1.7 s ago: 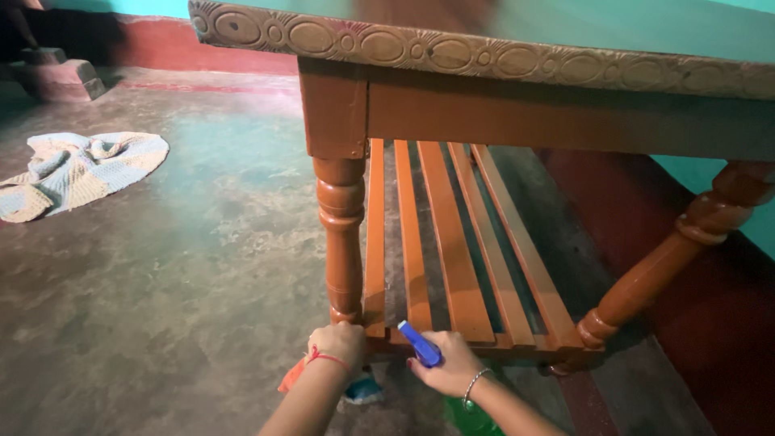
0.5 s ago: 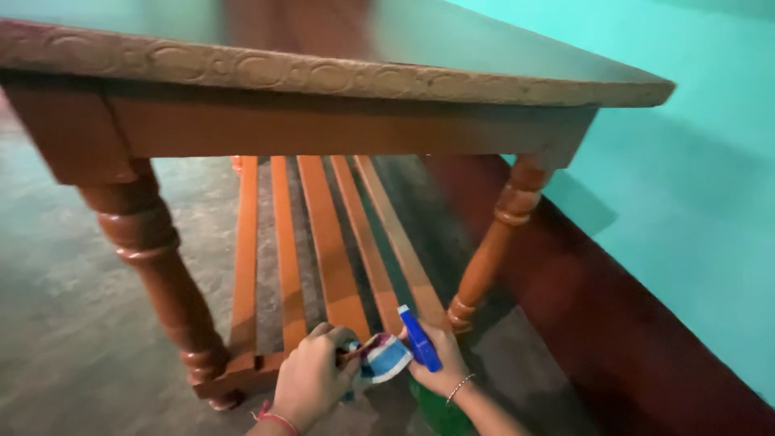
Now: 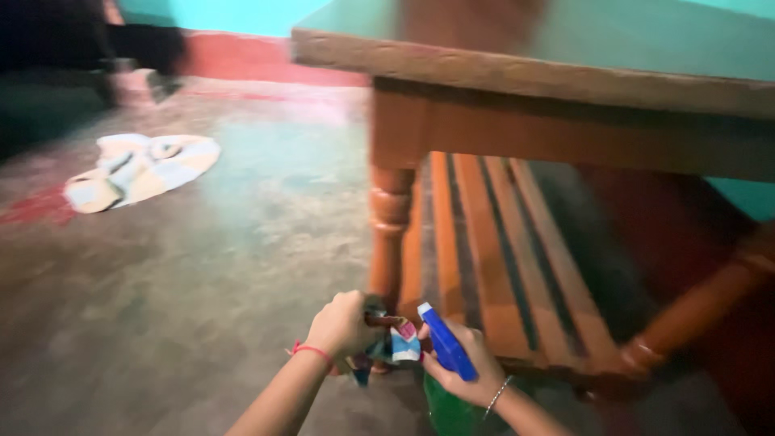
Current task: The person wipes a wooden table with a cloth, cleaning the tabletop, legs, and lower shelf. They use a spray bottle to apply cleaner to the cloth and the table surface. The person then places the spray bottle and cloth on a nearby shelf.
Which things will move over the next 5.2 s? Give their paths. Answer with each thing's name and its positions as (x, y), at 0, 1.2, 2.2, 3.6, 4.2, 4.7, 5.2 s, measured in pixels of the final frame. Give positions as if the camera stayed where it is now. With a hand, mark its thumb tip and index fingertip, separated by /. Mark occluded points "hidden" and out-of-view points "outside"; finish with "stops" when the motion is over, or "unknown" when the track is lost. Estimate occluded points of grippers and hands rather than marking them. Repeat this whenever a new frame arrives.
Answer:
green spray bottle with blue nozzle: (453, 369) (274, 326) (272, 242) stops
multicolored striped cloth: (380, 339) (240, 254) (332, 165) (636, 225) (621, 195) (637, 201) (555, 180)
left hand: (387, 327)/(379, 313) (229, 266)/(219, 254) (316, 171)/(302, 146) (631, 183)/(648, 147) (612, 203)/(600, 168) (638, 193)/(632, 155) (525, 130)/(555, 122)
right hand: (422, 356)/(424, 338) (252, 326)/(287, 283) (374, 242)/(417, 175) (647, 202)/(641, 162) (690, 227)/(653, 197) (641, 212)/(663, 147) (526, 226)/(581, 142)

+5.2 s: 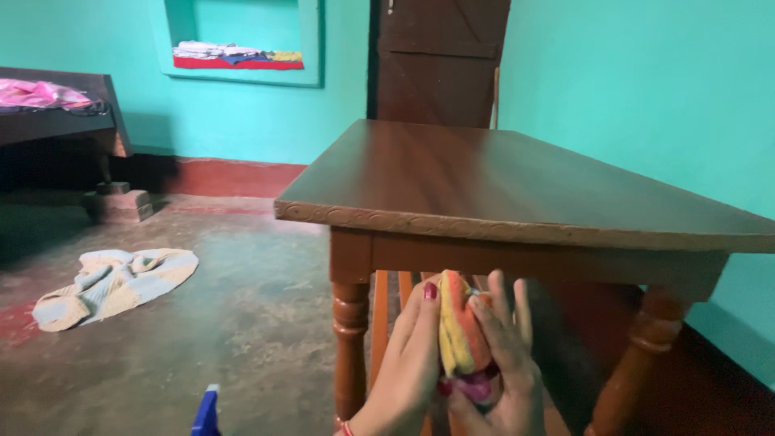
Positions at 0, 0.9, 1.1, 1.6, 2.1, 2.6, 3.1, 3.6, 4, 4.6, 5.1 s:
multicolored striped cloth: (465, 335) (328, 203) (320, 204) (364, 213) (379, 216) (376, 213) (429, 219) (386, 212) (428, 217) (448, 217) (487, 220)
left hand: (433, 291)/(462, 279) (263, 190)/(286, 168) (254, 190)/(286, 171) (255, 188)/(283, 178) (297, 196)/(308, 186) (286, 193)/(301, 183) (288, 189)/(304, 183) (290, 192)/(297, 176) (285, 190)/(296, 179) (396, 198)/(395, 188) (392, 196)/(394, 191)
right hand: (448, 379)/(476, 306) (330, 230)/(296, 203) (316, 222)/(290, 195) (373, 244)/(331, 207) (368, 247)/(346, 218) (364, 238)/(344, 211) (414, 243)/(400, 221) (378, 237)/(359, 214) (416, 238)/(399, 214) (442, 236)/(416, 214) (474, 242)/(457, 219)

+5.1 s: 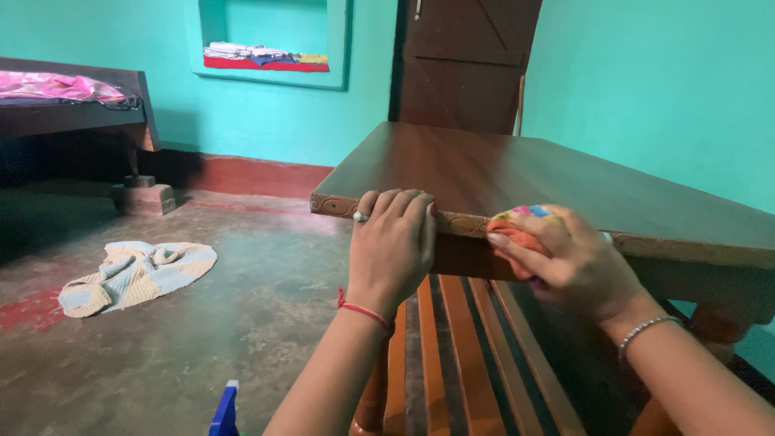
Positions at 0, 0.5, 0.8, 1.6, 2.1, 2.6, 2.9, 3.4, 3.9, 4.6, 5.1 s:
multicolored striped cloth: (523, 236) (576, 245) (575, 203) (590, 213) (509, 198) (533, 199) (615, 202) (763, 215) outside outside (735, 286)
left hand: (429, 209)/(430, 203) (431, 208)/(432, 201) (430, 206)/(431, 201) (438, 206)/(440, 207) (445, 194)/(441, 205) (527, 195)/(503, 224) (519, 192)/(498, 217) (528, 193)/(507, 215) (534, 202)/(513, 225) (537, 207)/(516, 232) (537, 208)/(515, 234)
right hand: (508, 258)/(492, 234) (566, 269)/(543, 246) (555, 222)/(552, 177) (579, 211)/(572, 215) (484, 193)/(487, 198) (539, 196)/(528, 203) (623, 196)/(599, 200) (774, 214)/(746, 219) outside outside (724, 295)/(752, 279)

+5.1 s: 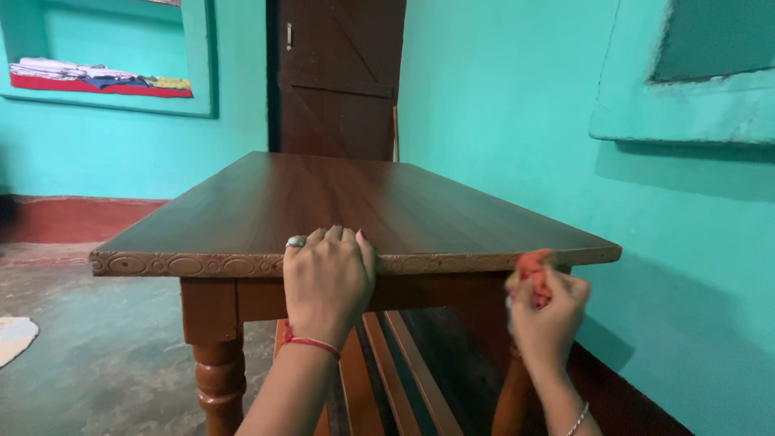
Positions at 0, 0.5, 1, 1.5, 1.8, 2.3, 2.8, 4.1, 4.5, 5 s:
multicolored striped cloth: (532, 276) (530, 266) (445, 270) (473, 273) (419, 269) (372, 301) (363, 275) (562, 304) (553, 291) (487, 320)
left hand: (359, 234)/(349, 260) (360, 231)/(350, 255) (360, 233)/(351, 256) (362, 231)/(353, 255) (359, 225)/(356, 249) (344, 247)/(351, 224) (299, 265)/(298, 246) (328, 269)/(321, 243) (339, 265)/(339, 244) (333, 265)/(333, 245)
right hand: (525, 285)/(541, 268) (529, 273)/(540, 249) (433, 279)/(451, 237) (475, 272)/(493, 248) (417, 275)/(427, 244) (352, 304)/(358, 277) (358, 284)/(371, 246) (564, 303)/(579, 278) (549, 286)/(568, 277) (486, 320)/(500, 300)

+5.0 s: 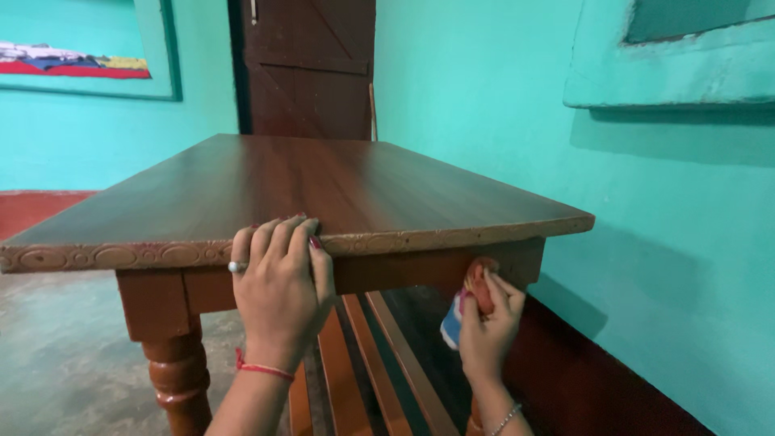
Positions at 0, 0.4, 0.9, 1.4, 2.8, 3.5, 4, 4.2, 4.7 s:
multicolored striped cloth: (472, 294) (469, 311) (501, 272) (538, 272) (407, 316) (379, 338) (403, 287) (351, 296) (291, 312)
left hand: (311, 243)/(311, 222) (312, 246)/(312, 225) (310, 242)/(308, 221) (311, 248)/(310, 226) (311, 268)/(309, 226) (210, 276)/(211, 241) (200, 274)/(202, 242) (196, 273)/(198, 241) (161, 273)/(167, 233)
right hand: (471, 294)/(484, 274) (491, 294)/(483, 287) (489, 268)/(525, 249) (534, 267)/(541, 257) (406, 316)/(424, 285) (391, 332)/(391, 317) (400, 291)/(423, 270) (349, 297)/(380, 266) (288, 319)/(312, 280)

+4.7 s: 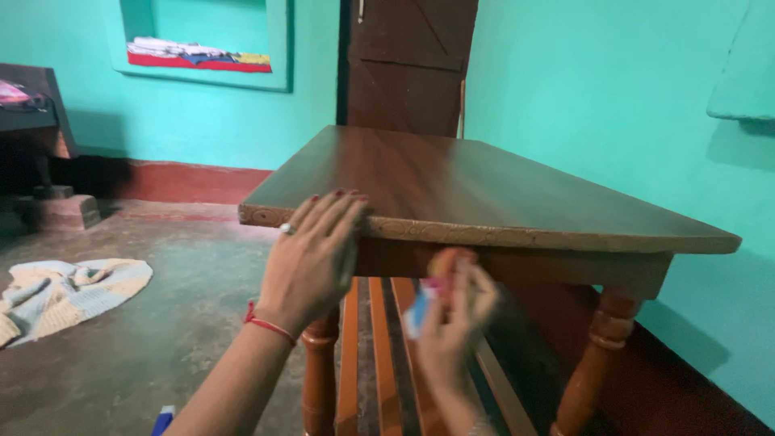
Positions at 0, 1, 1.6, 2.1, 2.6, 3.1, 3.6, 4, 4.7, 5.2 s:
multicolored striped cloth: (438, 285) (383, 263) (328, 298) (339, 259) (317, 309) (342, 317) (399, 315) (440, 324) (456, 321) (511, 316)
left hand: (352, 233)/(356, 199) (276, 209)/(281, 199) (277, 217)/(285, 202) (278, 217)/(286, 203) (276, 219)/(284, 203) (269, 219)/(279, 204) (262, 214)/(271, 199) (263, 206)/(267, 196) (455, 225)/(447, 215) (457, 230)/(450, 211)
right hand: (433, 291)/(463, 257) (373, 271)/(389, 253) (321, 323)/(298, 287) (302, 286)/(289, 260) (307, 341)/(287, 315) (362, 296)/(351, 294) (424, 299)/(401, 287) (464, 306)/(448, 296) (473, 302)/(459, 299) (529, 303)/(521, 289)

